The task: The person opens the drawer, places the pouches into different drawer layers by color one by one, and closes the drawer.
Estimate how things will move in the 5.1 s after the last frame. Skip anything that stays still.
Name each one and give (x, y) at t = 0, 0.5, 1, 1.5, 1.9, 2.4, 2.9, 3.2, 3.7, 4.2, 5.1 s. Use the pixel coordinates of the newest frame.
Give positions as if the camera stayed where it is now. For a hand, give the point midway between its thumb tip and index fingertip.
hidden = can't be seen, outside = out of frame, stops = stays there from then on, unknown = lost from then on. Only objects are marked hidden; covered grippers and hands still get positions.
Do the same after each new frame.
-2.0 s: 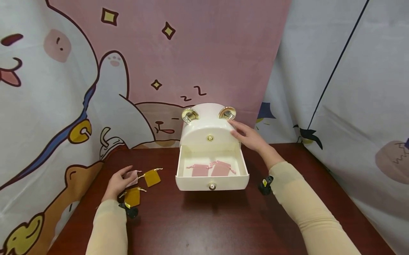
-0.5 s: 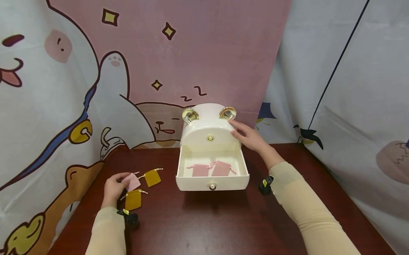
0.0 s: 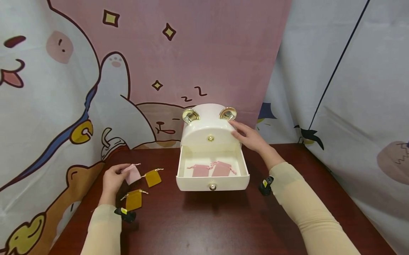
pink drawstring pouch: (132, 174) (139, 167) (148, 160) (164, 157) (183, 159) (203, 158) (205, 170) stops
left hand: (132, 168) (140, 160) (151, 153) (167, 150) (188, 152) (210, 150) (214, 149) (214, 153) (216, 171) (217, 186) (219, 190)

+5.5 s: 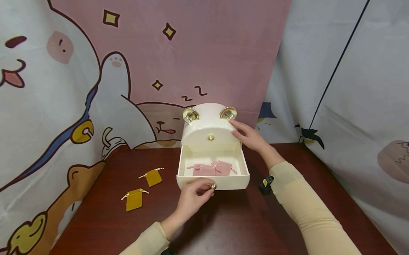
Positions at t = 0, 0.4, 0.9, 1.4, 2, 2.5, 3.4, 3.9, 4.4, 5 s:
white rectangular drawer with gold knob: (213, 171) (212, 167) (213, 158) (212, 153) stops
left hand: (218, 189) (217, 182) (218, 169) (218, 157) (217, 154) (218, 155) (218, 168) (219, 167) (219, 167) (219, 173)

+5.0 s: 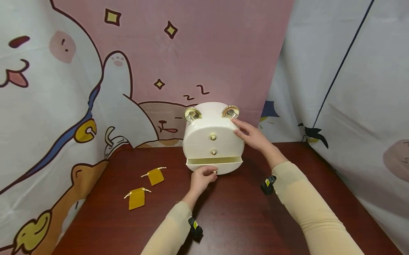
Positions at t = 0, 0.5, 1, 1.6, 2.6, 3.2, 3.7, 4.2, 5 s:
white curved drawer with gold knob: (214, 166) (215, 171) (216, 175) (216, 180) stops
left hand: (221, 173) (221, 183) (223, 191) (223, 200) (222, 197) (205, 183) (180, 176) (156, 174) (142, 185)

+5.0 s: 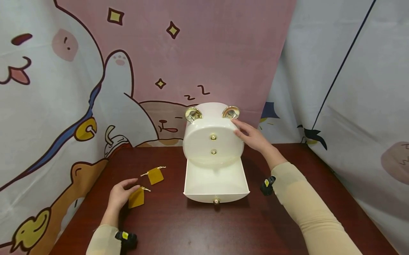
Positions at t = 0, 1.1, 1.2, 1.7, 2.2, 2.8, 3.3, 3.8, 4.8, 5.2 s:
yellow drawstring pouch: (136, 198) (138, 198) (138, 197) (144, 194) (152, 186) (174, 184) (200, 190) (218, 187) (224, 186) (224, 186)
left hand: (142, 184) (141, 191) (141, 191) (146, 185) (153, 176) (178, 173) (207, 179) (224, 176) (230, 162) (230, 164)

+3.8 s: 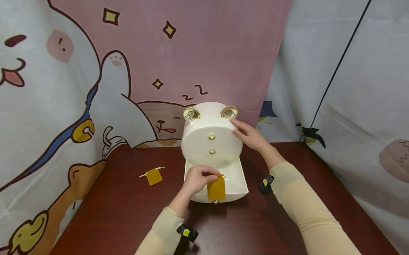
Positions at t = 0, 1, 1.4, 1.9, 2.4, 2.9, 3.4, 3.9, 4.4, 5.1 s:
left hand: (223, 176) (228, 162) (228, 164) (219, 169) (201, 164) (184, 164) (170, 166) (161, 166) (156, 170) (157, 173)

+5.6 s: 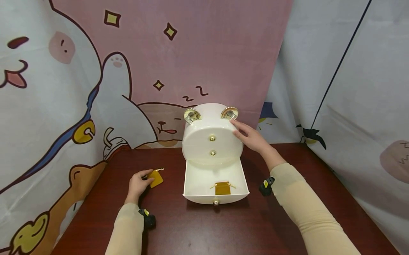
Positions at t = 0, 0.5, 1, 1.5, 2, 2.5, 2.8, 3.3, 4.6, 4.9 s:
yellow drawstring pouch: (155, 178) (155, 181) (160, 180) (168, 171) (178, 168) (192, 170) (199, 172) (203, 176) (205, 181) (205, 181)
left hand: (156, 175) (155, 175) (160, 173) (167, 164) (179, 159) (195, 160) (202, 162) (208, 166) (210, 177) (213, 187)

